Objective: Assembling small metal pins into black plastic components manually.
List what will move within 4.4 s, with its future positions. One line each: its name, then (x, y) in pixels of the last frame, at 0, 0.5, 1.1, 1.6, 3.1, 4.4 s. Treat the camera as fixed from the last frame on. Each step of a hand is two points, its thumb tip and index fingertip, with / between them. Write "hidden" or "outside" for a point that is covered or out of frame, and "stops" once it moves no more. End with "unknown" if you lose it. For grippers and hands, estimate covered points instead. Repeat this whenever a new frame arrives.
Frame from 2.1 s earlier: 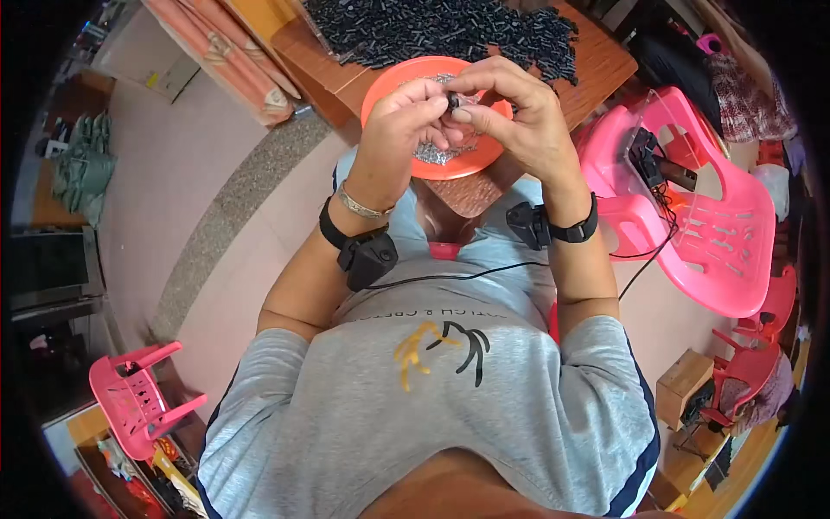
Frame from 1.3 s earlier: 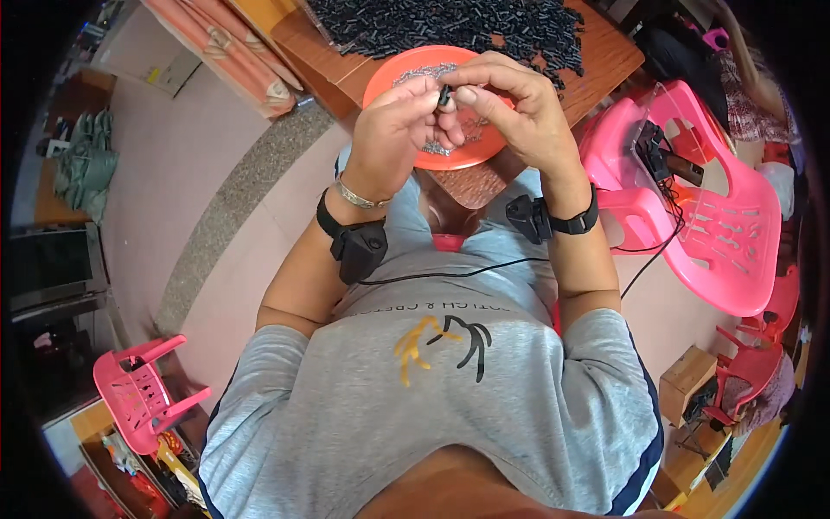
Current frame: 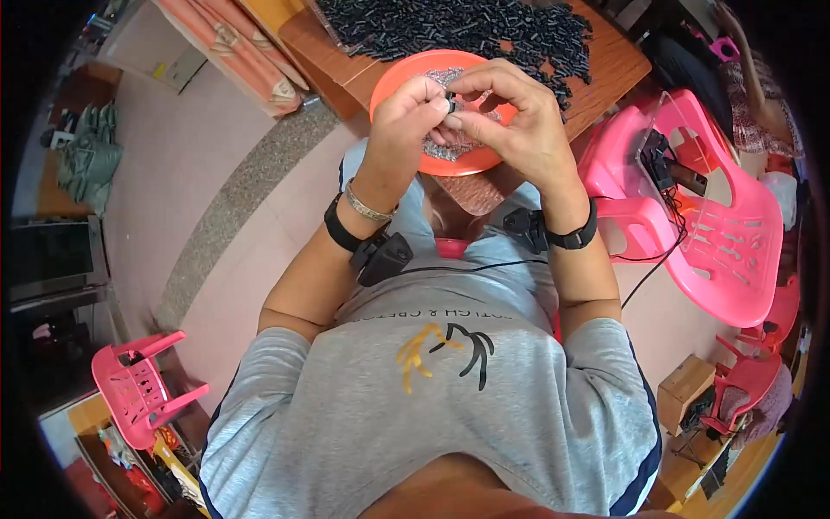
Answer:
small black plastic component: (450, 103) (449, 99) (448, 104) (443, 96) (429, 111) hidden
left hand: (439, 99)/(456, 105) (436, 95)/(453, 107) (428, 90)/(448, 106) (425, 90)/(442, 93) (415, 95)/(422, 114) (357, 66)/(366, 69)
right hand: (459, 118)/(454, 87) (458, 114)/(451, 85) (459, 115)/(447, 91) (450, 111)/(452, 91) (438, 126)/(451, 123) (662, 155)/(665, 161)

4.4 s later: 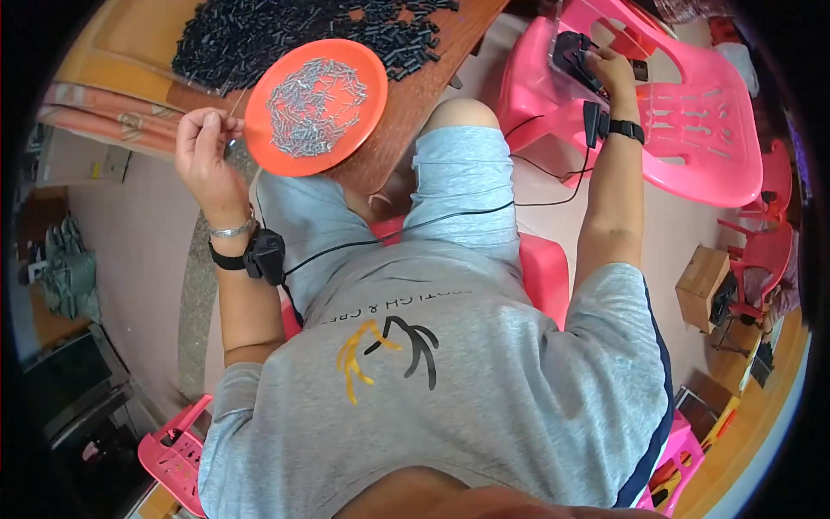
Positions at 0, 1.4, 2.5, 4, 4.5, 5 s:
left hand: (208, 115)/(219, 113) (210, 114)/(223, 118) (219, 107)/(231, 110) (287, 94)/(312, 87) (285, 98)/(306, 86) (291, 97)/(312, 90)
right hand: (585, 53)/(592, 58) (536, 22)/(538, 22) (437, 17)/(437, 5) (312, 101)/(303, 78) (319, 110)/(298, 84) (310, 105)/(294, 81)

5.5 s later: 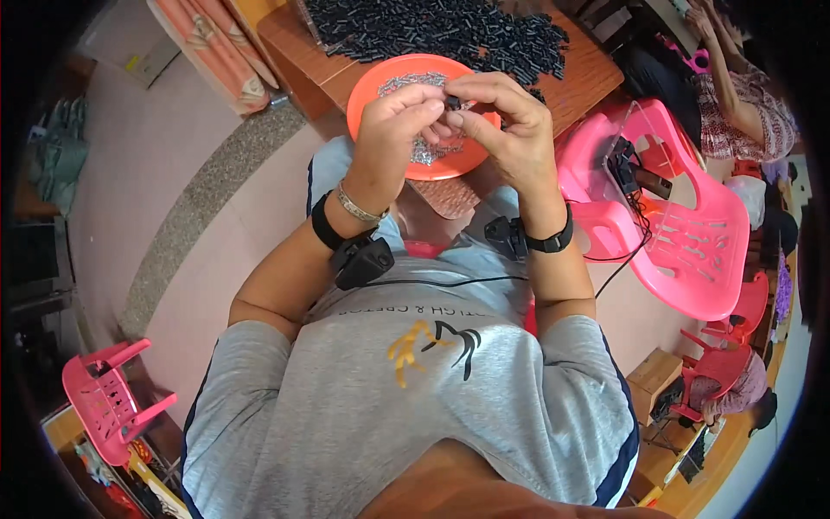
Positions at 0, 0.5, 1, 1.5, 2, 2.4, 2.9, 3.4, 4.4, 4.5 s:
small black plastic component: (451, 103) (451, 114) (447, 117) (446, 117) (396, 74) (384, 72) (393, 60) (401, 65) (435, 93) (436, 93)
left hand: (434, 102)/(453, 104) (438, 109)/(453, 114) (435, 117)/(442, 128) (434, 107)/(452, 114) (383, 70)/(399, 79) (373, 65)/(391, 78) (375, 56)/(395, 66) (384, 60)/(403, 72) (436, 98)/(441, 102) (437, 99)/(442, 102)
right hand: (456, 118)/(453, 93) (456, 121)/(448, 100) (459, 124)/(454, 107) (451, 127)/(447, 102) (558, 89)/(556, 82) (542, 97)/(542, 87) (460, 136)/(453, 124) (453, 125)/(455, 117) (459, 79)/(450, 87) (458, 81)/(449, 87)

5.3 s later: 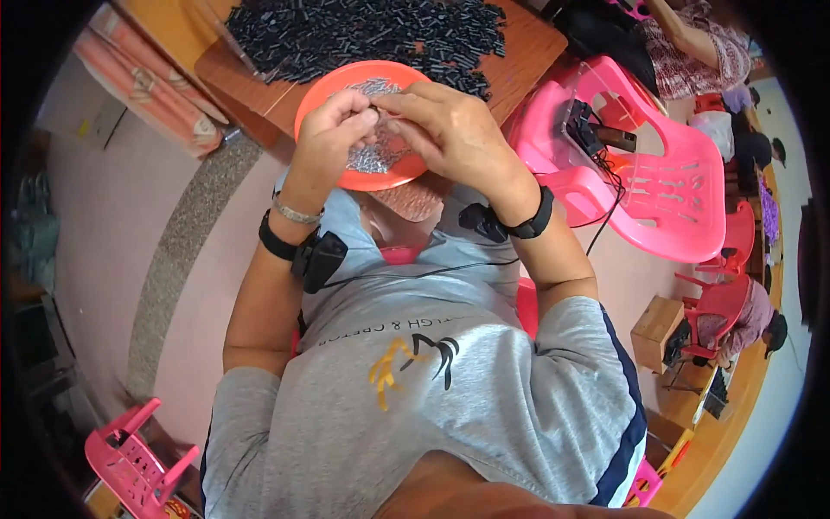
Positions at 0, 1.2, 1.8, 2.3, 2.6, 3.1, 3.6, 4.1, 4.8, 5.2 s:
small black plastic component: (373, 110) (388, 120) (410, 136) (415, 141) (415, 145) (410, 144) (405, 141) (393, 127) (392, 127) (388, 132)
small black plastic cap piece: hidden (463, 65) (414, 116) (413, 128) (412, 128) (408, 126) (403, 122) (391, 111) (391, 116) (388, 120)
left hand: (372, 113)/(377, 116) (378, 115)/(388, 123) (402, 133)/(412, 139) (409, 139)/(414, 145) (409, 140)/(416, 147) (401, 138)/(418, 148) (396, 133)/(411, 145) (381, 123)/(406, 125) (380, 123)/(404, 123) (378, 123)/(398, 127)
right hand: (404, 121)/(394, 101) (473, 70)/(463, 61) (426, 114)/(415, 102) (422, 125)/(413, 115) (422, 123)/(410, 118) (418, 123)/(405, 116) (414, 125)/(398, 110) (398, 148)/(390, 105) (391, 144)/(392, 109) (391, 146)/(389, 112)

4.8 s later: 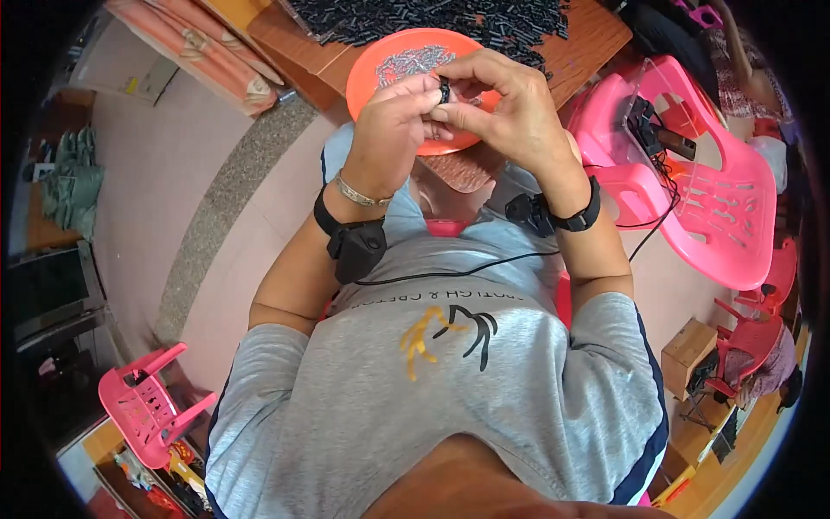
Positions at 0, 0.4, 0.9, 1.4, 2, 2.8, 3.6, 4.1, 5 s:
left hand: (432, 88)/(457, 91) (430, 89)/(451, 94) (423, 96)/(444, 96) (421, 89)/(451, 84) (422, 81)/(448, 88) (396, 71)/(418, 78) unknown

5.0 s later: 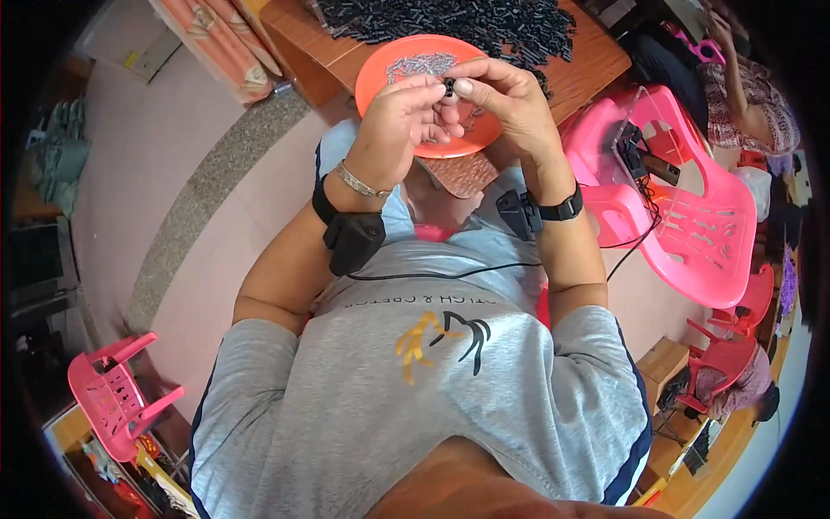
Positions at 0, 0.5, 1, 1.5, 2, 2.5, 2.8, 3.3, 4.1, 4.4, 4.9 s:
small black plastic component: (449, 87) (443, 85) (438, 91) (449, 104) (440, 96) outside outside outside outside stops
left hand: (433, 86)/(452, 96) (431, 83)/(451, 92) (423, 82)/(446, 88) (440, 103)/(454, 112) (430, 91)/(451, 94) outside outside outside outside stops
right hand: (459, 83)/(447, 73) (453, 92)/(442, 74) (455, 96)/(447, 78) (468, 104)/(456, 92) (447, 111)/(442, 84) (561, 61)/(560, 50) (535, 73)/(534, 63) (543, 50)/(542, 46) (527, 76)/(528, 74) (543, 72)/(539, 70) (538, 88)/(538, 82)

